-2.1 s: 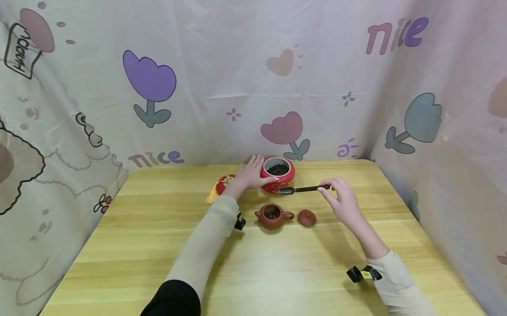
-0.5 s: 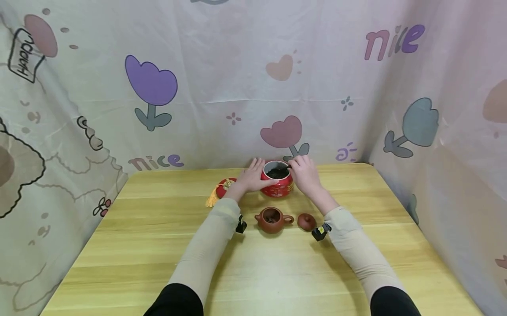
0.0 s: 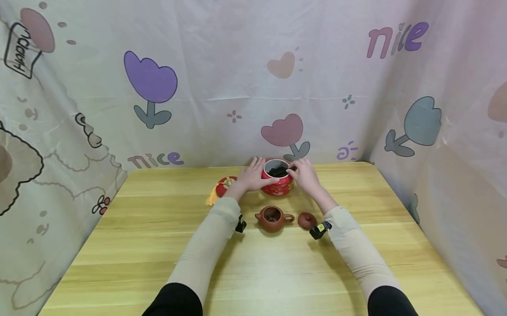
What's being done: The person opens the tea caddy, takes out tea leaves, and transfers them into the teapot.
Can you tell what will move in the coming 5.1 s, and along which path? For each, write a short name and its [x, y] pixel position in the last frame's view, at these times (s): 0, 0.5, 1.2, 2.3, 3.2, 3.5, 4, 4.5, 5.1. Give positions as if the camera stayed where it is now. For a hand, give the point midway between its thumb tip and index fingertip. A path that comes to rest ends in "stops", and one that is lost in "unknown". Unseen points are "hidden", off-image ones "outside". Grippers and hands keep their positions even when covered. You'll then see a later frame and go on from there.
dark tea scoop: [288, 169] [288, 170] [298, 172] [302, 172] [302, 188] [299, 197] [298, 206] stops
right hand: [285, 170] [285, 171] [297, 171] [310, 172] [315, 189] [312, 198] [308, 205] [304, 207] [304, 207]

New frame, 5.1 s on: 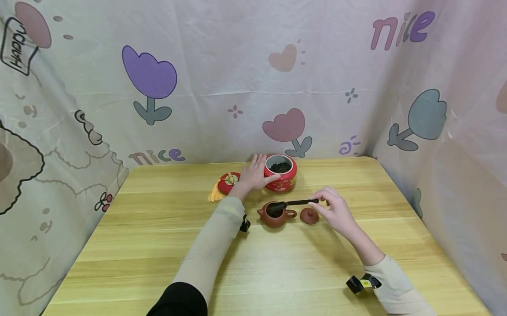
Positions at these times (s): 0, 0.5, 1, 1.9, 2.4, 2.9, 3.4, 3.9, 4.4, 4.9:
dark tea scoop: [299, 202] [296, 202] [299, 201] [336, 188] [350, 190] [348, 190] [347, 193] [347, 195] stops
right hand: [306, 203] [308, 202] [313, 200] [345, 189] [353, 191] [357, 196] [354, 202] [353, 205] [354, 204] [353, 195]

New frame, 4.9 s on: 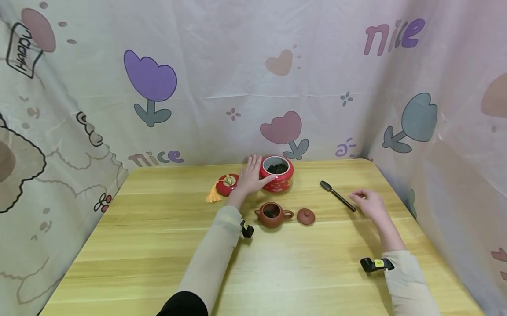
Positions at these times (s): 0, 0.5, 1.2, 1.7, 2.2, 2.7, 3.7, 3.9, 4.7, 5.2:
brown clay teapot lid: [306, 216] [306, 216] [306, 216] [306, 216] [305, 216] [305, 215] [301, 201] [296, 201] [272, 205] [271, 208]
left hand: [263, 165] [254, 170] [254, 192] [259, 202] [265, 211] stops
right hand: [349, 196] [341, 190] [312, 198] [302, 209] [301, 215] [303, 216] [298, 200] [293, 200] [268, 205] [267, 208]

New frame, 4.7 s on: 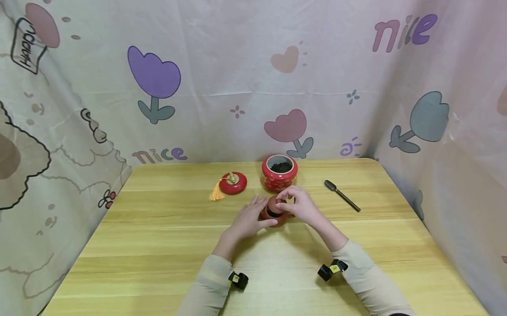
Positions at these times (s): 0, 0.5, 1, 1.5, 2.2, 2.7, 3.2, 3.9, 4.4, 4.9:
right hand: [272, 204] [270, 208] [270, 209] [269, 209] [270, 208] [288, 190] [297, 166] [282, 160] [281, 163] [281, 164]

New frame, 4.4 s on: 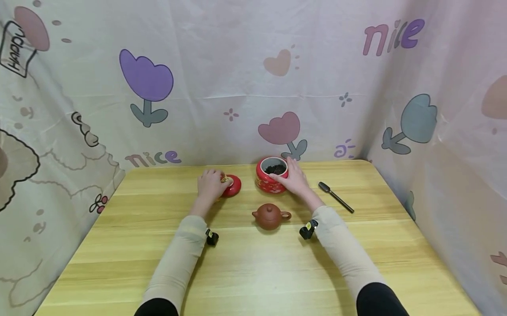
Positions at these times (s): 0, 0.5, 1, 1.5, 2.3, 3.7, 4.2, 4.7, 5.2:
red tea caddy lid with tassel: [230, 185] [230, 185] [230, 185] [230, 185] [226, 184] [256, 161] [275, 159] [278, 164] [277, 164]
left hand: [222, 180] [220, 182] [220, 182] [220, 183] [216, 181] [245, 159] [265, 156] [270, 159] [270, 161]

